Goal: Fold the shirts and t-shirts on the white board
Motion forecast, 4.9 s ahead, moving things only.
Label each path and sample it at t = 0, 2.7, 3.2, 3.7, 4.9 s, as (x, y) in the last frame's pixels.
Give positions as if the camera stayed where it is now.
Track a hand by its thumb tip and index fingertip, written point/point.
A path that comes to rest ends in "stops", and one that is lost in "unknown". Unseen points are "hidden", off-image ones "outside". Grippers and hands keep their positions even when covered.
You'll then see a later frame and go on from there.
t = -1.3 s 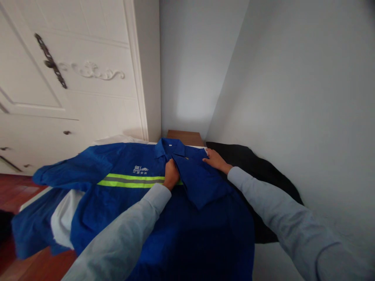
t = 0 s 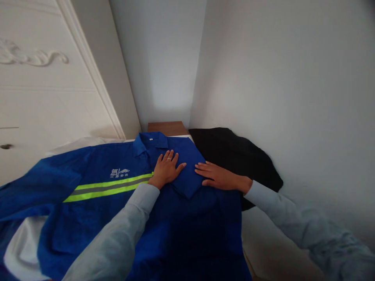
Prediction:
blue work shirt with reflective stripe: (161, 215) (145, 221) (152, 213) (151, 208) (143, 215)
left hand: (185, 164)/(178, 154) (87, 206)/(80, 167) (65, 228)/(78, 208) (67, 232)/(83, 213) (74, 218)/(74, 219)
right hand: (201, 181)/(193, 168) (135, 158)/(130, 155) (139, 170)/(138, 161) (139, 152)/(136, 149) (90, 184)/(75, 182)

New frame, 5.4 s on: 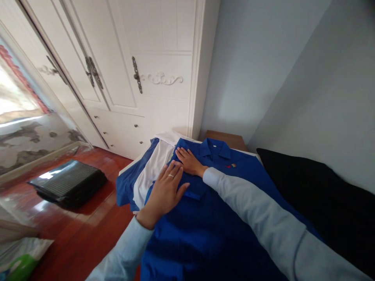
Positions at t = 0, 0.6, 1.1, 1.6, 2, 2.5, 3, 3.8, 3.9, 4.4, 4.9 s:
blue work shirt with reflective stripe: (214, 215) (217, 217) (216, 229) (213, 233) (212, 231) (215, 229) (216, 228) (214, 227) (214, 225) (215, 222) (212, 217)
left hand: (186, 186)/(184, 171) (188, 213)/(183, 190) (160, 210)/(146, 199) (143, 203)/(142, 205) (152, 185)/(151, 186) (152, 183)/(149, 179) (148, 181)/(147, 175) (193, 203)/(193, 185) (191, 202)/(192, 184) (182, 173)/(180, 160) (180, 177)/(178, 162)
right hand: (175, 163)/(175, 152) (191, 157)/(192, 151) (188, 230)/(182, 202) (218, 234)/(214, 206) (219, 233)/(213, 206) (220, 231)/(213, 206) (220, 232)/(213, 206) (217, 234)/(213, 205) (217, 234)/(213, 205) (193, 207)/(189, 184) (192, 190)/(193, 174)

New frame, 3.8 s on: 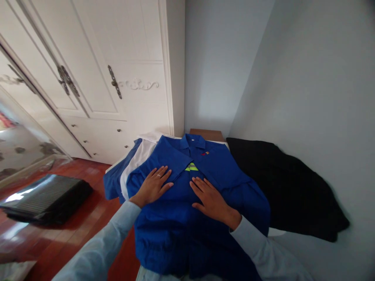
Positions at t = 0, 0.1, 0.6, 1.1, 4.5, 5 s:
blue work shirt with reflective stripe: (190, 199) (190, 198) (192, 196) (191, 195) (200, 206) (198, 183)
left hand: (173, 184)/(173, 171) (172, 183)/(172, 171) (164, 164)/(162, 154) (162, 167)/(160, 156) (99, 178)/(95, 175) (109, 129)/(106, 131)
right hand: (193, 204)/(189, 183) (193, 204)/(189, 183) (172, 185)/(168, 169) (172, 175)/(173, 164) (290, 179)/(280, 165) (269, 127)/(263, 128)

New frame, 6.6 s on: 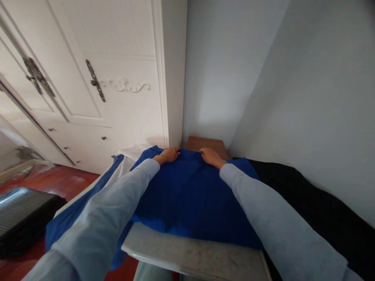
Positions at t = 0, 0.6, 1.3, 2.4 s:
blue work shirt with reflective stripe: (190, 191) (192, 192) (198, 188) (188, 198)
right hand: (201, 154)/(198, 154) (201, 155)/(198, 152) (241, 170)/(243, 166) (204, 241)/(203, 209)

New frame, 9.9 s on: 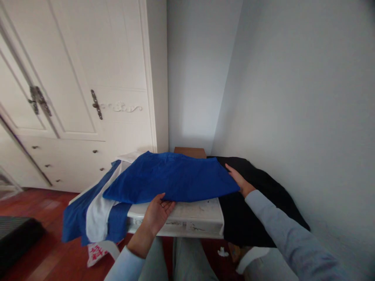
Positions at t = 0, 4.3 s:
blue work shirt with reflective stripe: (175, 178) (236, 182)
left hand: (166, 195)/(167, 193) (240, 202)/(240, 189)
right hand: (224, 166)/(215, 173) (232, 158)/(235, 163)

